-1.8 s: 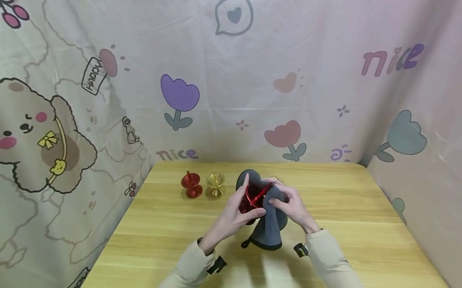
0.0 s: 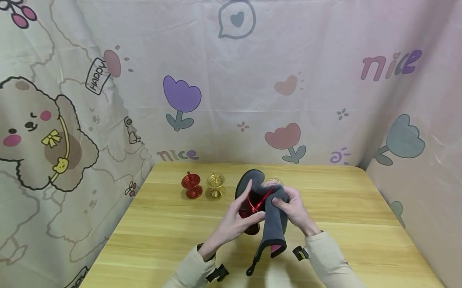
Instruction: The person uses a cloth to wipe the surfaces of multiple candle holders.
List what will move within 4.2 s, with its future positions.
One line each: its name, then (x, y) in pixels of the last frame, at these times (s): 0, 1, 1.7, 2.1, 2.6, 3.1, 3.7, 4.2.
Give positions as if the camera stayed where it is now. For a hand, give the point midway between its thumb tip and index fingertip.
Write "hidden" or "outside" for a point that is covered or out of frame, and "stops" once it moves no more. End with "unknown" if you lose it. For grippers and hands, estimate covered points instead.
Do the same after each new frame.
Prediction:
dark gray cleaning cloth: (273, 213) (271, 215) (271, 214) (273, 215) (271, 218) (265, 217) stops
right hand: (262, 196) (259, 199) (267, 204) (264, 198) (264, 213) (262, 213) (265, 209) (263, 209)

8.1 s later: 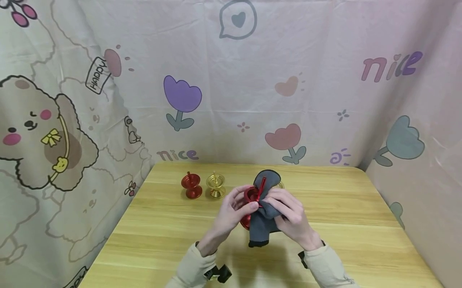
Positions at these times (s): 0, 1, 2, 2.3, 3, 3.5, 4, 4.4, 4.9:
red metal candle holder: (250, 208) (251, 209) (249, 210) (251, 207) (256, 202) (256, 199) stops
dark gray cleaning cloth: (264, 211) (264, 212) (264, 213) (264, 211) (269, 207) (273, 214) stops
right hand: (262, 205) (262, 204) (260, 206) (261, 205) (267, 200) (269, 195) (264, 203) (268, 199) (268, 199)

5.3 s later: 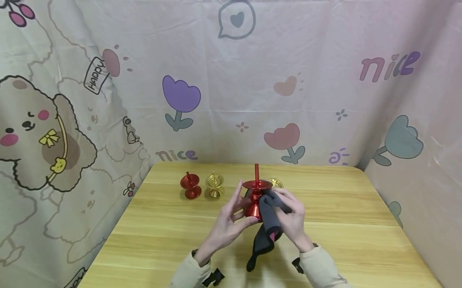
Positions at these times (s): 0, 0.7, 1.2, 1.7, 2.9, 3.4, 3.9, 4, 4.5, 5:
red metal candle holder: (256, 198) (254, 197) (254, 197) (253, 198) (254, 197) (252, 198) (247, 190) stops
dark gray cleaning cloth: (269, 215) (267, 214) (267, 215) (266, 216) (265, 216) (265, 214) (260, 213) (260, 212) (262, 212) (262, 205)
left hand: (245, 200) (245, 200) (246, 200) (245, 201) (246, 200) (246, 201) (237, 195) stops
right hand: (265, 199) (264, 198) (263, 199) (263, 199) (264, 199) (262, 200) (257, 207) stops

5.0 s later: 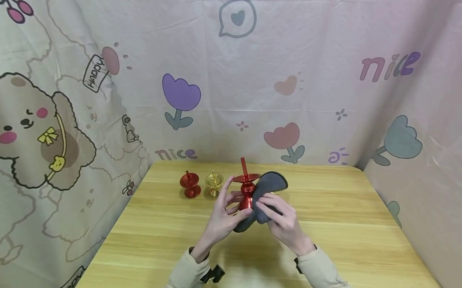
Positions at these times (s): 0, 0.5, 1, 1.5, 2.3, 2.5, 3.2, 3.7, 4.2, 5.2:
dark gray cleaning cloth: (262, 204) (263, 215) (263, 204) (262, 213) (262, 204) (262, 213) (261, 202) (262, 214) (261, 204) (264, 210)

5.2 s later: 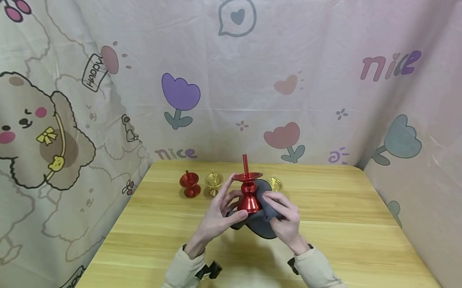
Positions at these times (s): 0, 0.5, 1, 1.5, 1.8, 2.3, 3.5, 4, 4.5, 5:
red metal candle holder: (248, 190) (247, 191) (247, 191) (250, 192) (247, 194) (244, 204) (247, 186) stops
dark gray cleaning cloth: (264, 210) (264, 205) (264, 205) (266, 216) (265, 209) (262, 218) (276, 227) (276, 227) (275, 223) (274, 222)
left hand: (237, 193) (238, 193) (240, 193) (238, 194) (239, 191) (237, 194) (246, 183) (247, 184) (233, 182) (208, 182)
right hand: (261, 205) (259, 206) (260, 206) (264, 204) (262, 206) (257, 213) (271, 215) (272, 214) (274, 211) (274, 209)

